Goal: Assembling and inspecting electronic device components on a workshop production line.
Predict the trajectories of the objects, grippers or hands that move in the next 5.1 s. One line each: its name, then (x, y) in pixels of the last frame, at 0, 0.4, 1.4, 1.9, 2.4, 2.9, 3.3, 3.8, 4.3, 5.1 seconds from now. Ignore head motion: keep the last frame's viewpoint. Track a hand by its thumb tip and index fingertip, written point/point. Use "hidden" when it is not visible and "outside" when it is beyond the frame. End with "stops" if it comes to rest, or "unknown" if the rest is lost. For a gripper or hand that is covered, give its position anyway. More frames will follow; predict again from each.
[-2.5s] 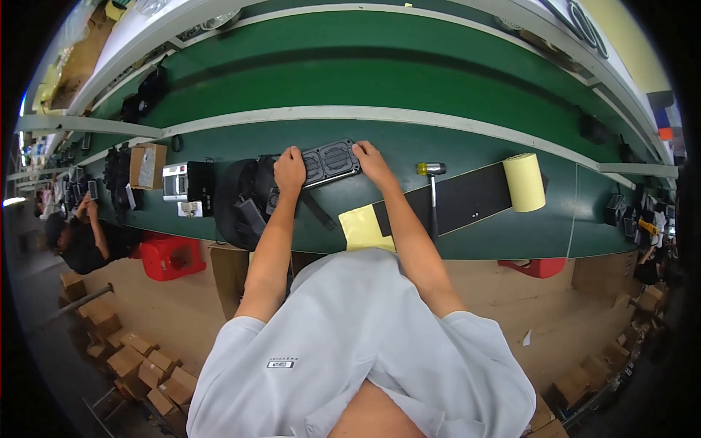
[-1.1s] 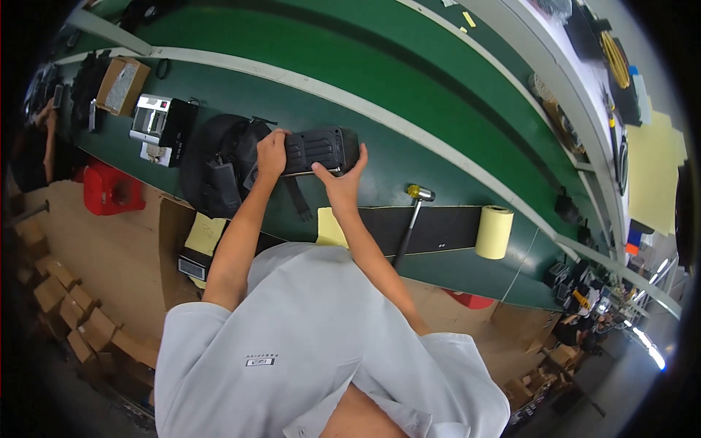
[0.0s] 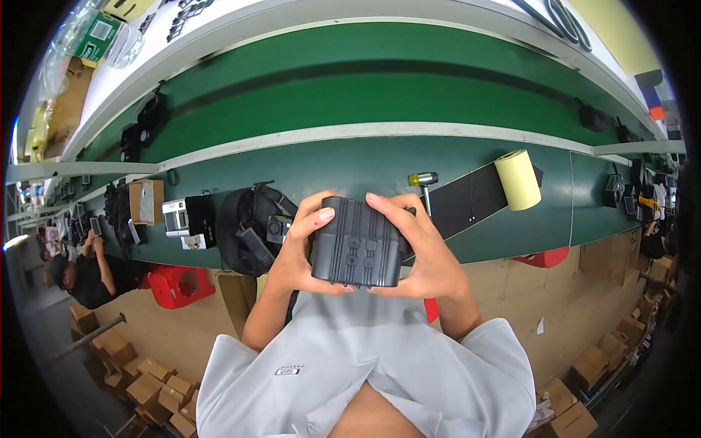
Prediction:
black portable speaker: (356, 243) (353, 234) (392, 65) (409, 71) stops
black speaker with two-part housing: (151, 113) (151, 113) (151, 113) (151, 113) (151, 113) (151, 113) (151, 113) (151, 113) (151, 113) (166, 128)
yellow-faced mallet with black handle: (425, 194) (425, 194) (425, 194) (426, 197) (427, 200) (415, 205) (408, 236) (382, 222) (396, 193) (444, 175)
left hand: (354, 288)/(329, 210) (353, 218)/(330, 196) (322, 235)/(315, 226) (328, 228)/(327, 223) (359, 232)/(354, 223) (363, 241)/(359, 230) (360, 248)/(357, 238) (361, 252)/(357, 242) (285, 205)/(285, 200) (189, 113)/(189, 108)
right hand: (375, 286)/(369, 198) (353, 232)/(347, 221) (378, 61)/(379, 69) (386, 102)/(379, 122) (411, 201)/(427, 199) (410, 188)/(406, 182) (389, 224)/(383, 218) (374, 213)/(365, 207) (407, 200)/(402, 173) (448, 190)/(456, 181)

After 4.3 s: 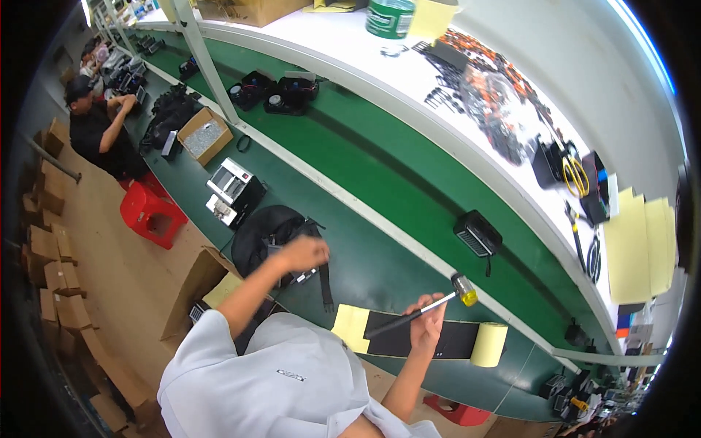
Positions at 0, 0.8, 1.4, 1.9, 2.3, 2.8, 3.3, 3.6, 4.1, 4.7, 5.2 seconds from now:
black speaker with two-part housing: (291, 94) (279, 109) (333, 150) (341, 129) (350, 134) (384, 214) (373, 252) (375, 255) (373, 253) (371, 255) (377, 270)
yellow-faced mallet with black handle: (429, 308) (443, 313) stops
small black foam pad: hidden hidden hidden hidden hidden hidden (366, 334) (385, 289) (374, 273) (374, 273) (386, 282)
left hand: (325, 254)/(325, 249) (296, 111)/(299, 106) (323, 148)/(327, 144) (338, 127)/(337, 127) (356, 135)/(358, 134) (388, 229)/(383, 229) (371, 256)/(359, 252) (365, 263)/(359, 253) (363, 272)/(359, 258) (360, 267)/(357, 262) (366, 282)/(361, 275)
right hand: (428, 316)/(432, 296) (436, 325)/(446, 322) (373, 343)/(380, 345) (376, 344)/(380, 346) (380, 348)/(384, 350) (365, 336)/(384, 341) (389, 324)/(385, 326) (388, 287)/(392, 290) (370, 291)/(371, 292) (396, 270)/(389, 271) (405, 275)/(391, 270)

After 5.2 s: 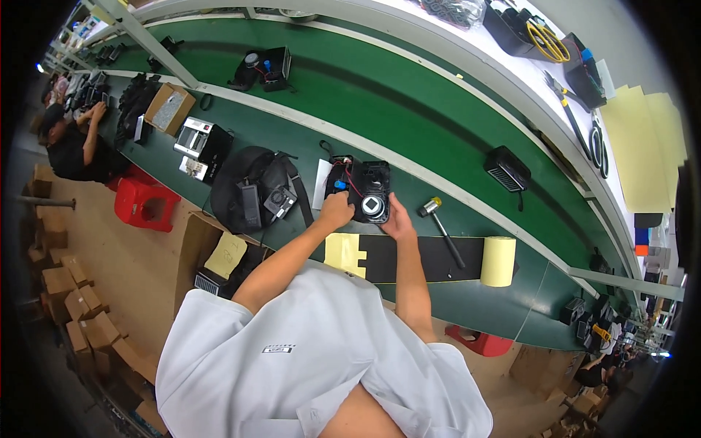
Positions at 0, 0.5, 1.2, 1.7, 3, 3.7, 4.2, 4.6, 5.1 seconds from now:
black speaker with two-part housing: (355, 188) (357, 188) (356, 195) (358, 196) (349, 194) (351, 202) (350, 195) (352, 189) (349, 196)
left hand: (351, 206)/(345, 200) (352, 217)/(346, 211) (362, 212)/(361, 192) (360, 217)/(366, 190) (365, 212)/(372, 195) (311, 207)/(311, 192) (363, 224)/(375, 204) (361, 213)/(373, 193) (323, 175)/(315, 159)
right hand: (391, 192)/(377, 190) (386, 192)/(376, 187) (388, 193)/(373, 195) (390, 195)/(373, 193) (392, 193)/(392, 193) (376, 190)/(383, 187) (414, 227)/(406, 225) (400, 218)/(392, 217) (377, 194)/(365, 193)

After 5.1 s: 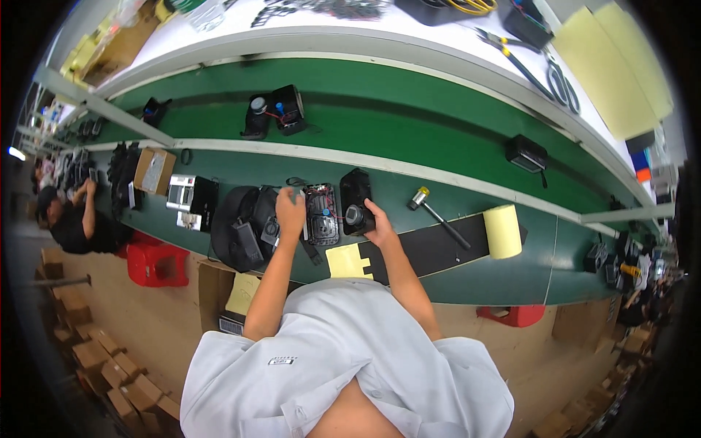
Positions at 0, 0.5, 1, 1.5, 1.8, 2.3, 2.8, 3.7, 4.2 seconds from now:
left hand: (307, 196)/(296, 183) (319, 211)/(306, 192) (324, 209)/(323, 195) (322, 205)/(317, 190) (308, 206)/(301, 197) (316, 210)/(305, 200) stops
right hand: (364, 200)/(353, 202) (352, 204)/(358, 189) (342, 209)/(352, 187) (342, 214)/(349, 184) (336, 221)/(338, 187) (335, 222)/(333, 189) (331, 224)/(331, 190) stops

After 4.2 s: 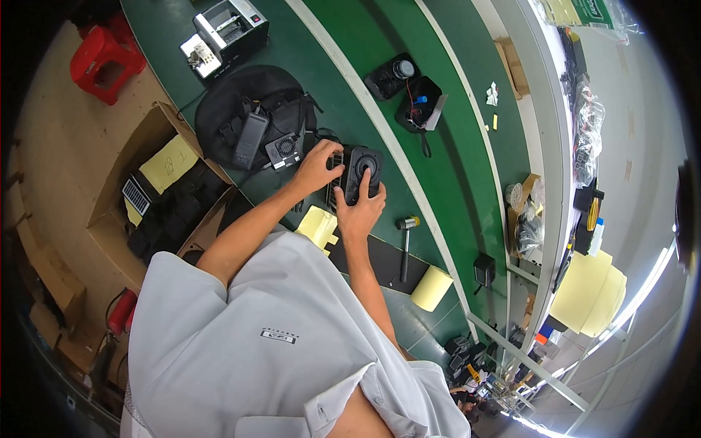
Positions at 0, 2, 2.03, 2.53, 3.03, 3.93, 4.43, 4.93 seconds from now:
black speaker with two-part housing: (357, 178) (356, 180) (357, 179) (353, 186) (352, 192) (363, 195) (356, 194) (354, 189)
right hand: (338, 191)/(369, 169) (336, 194)/(366, 168) (337, 195)/(367, 169) (349, 155)/(358, 146) (382, 196)/(376, 198) (381, 234)/(378, 233) (364, 246)/(376, 244) (368, 240)/(378, 240)

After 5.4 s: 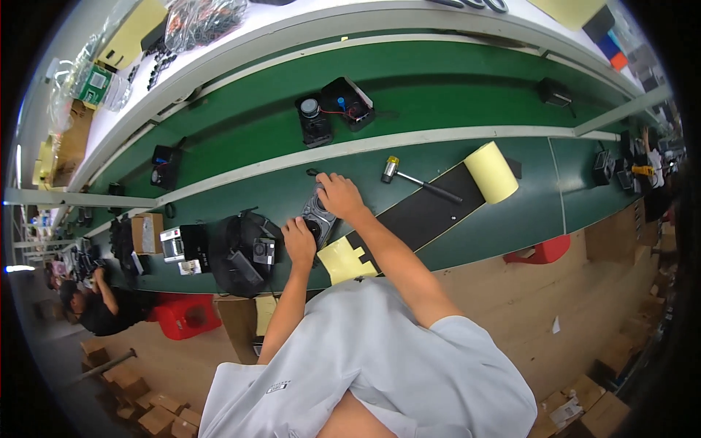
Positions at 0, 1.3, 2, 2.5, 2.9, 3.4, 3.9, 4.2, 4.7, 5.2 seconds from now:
black speaker with two-part housing: (320, 215) (261, 177) (246, 127) (276, 117) stops
black speaker with two-part housing: (333, 111) (333, 111) (333, 111) (370, 120) (361, 125) (368, 118) (315, 198) (316, 203) stops
small black foam pad: hidden hidden hidden hidden hidden hidden hidden (359, 251) (366, 251) (378, 230)
left hand: (300, 217)/(299, 221) (302, 227)/(297, 222) (342, 235)/(346, 230) (325, 255)/(323, 251) (329, 251)/(327, 245) (319, 256)/(312, 244) (289, 242)/(282, 234) (322, 249)/(318, 252) (350, 264)/(343, 261) (348, 263)/(341, 259)
right hand: (320, 193)/(321, 180) (288, 183)/(295, 149) (267, 156)/(255, 133) (339, 81)/(343, 71) (353, 105)/(354, 102) (358, 101)/(359, 99) (315, 210)/(315, 207) (316, 224)/(318, 222) (374, 267)/(361, 253) (370, 230)/(374, 227)

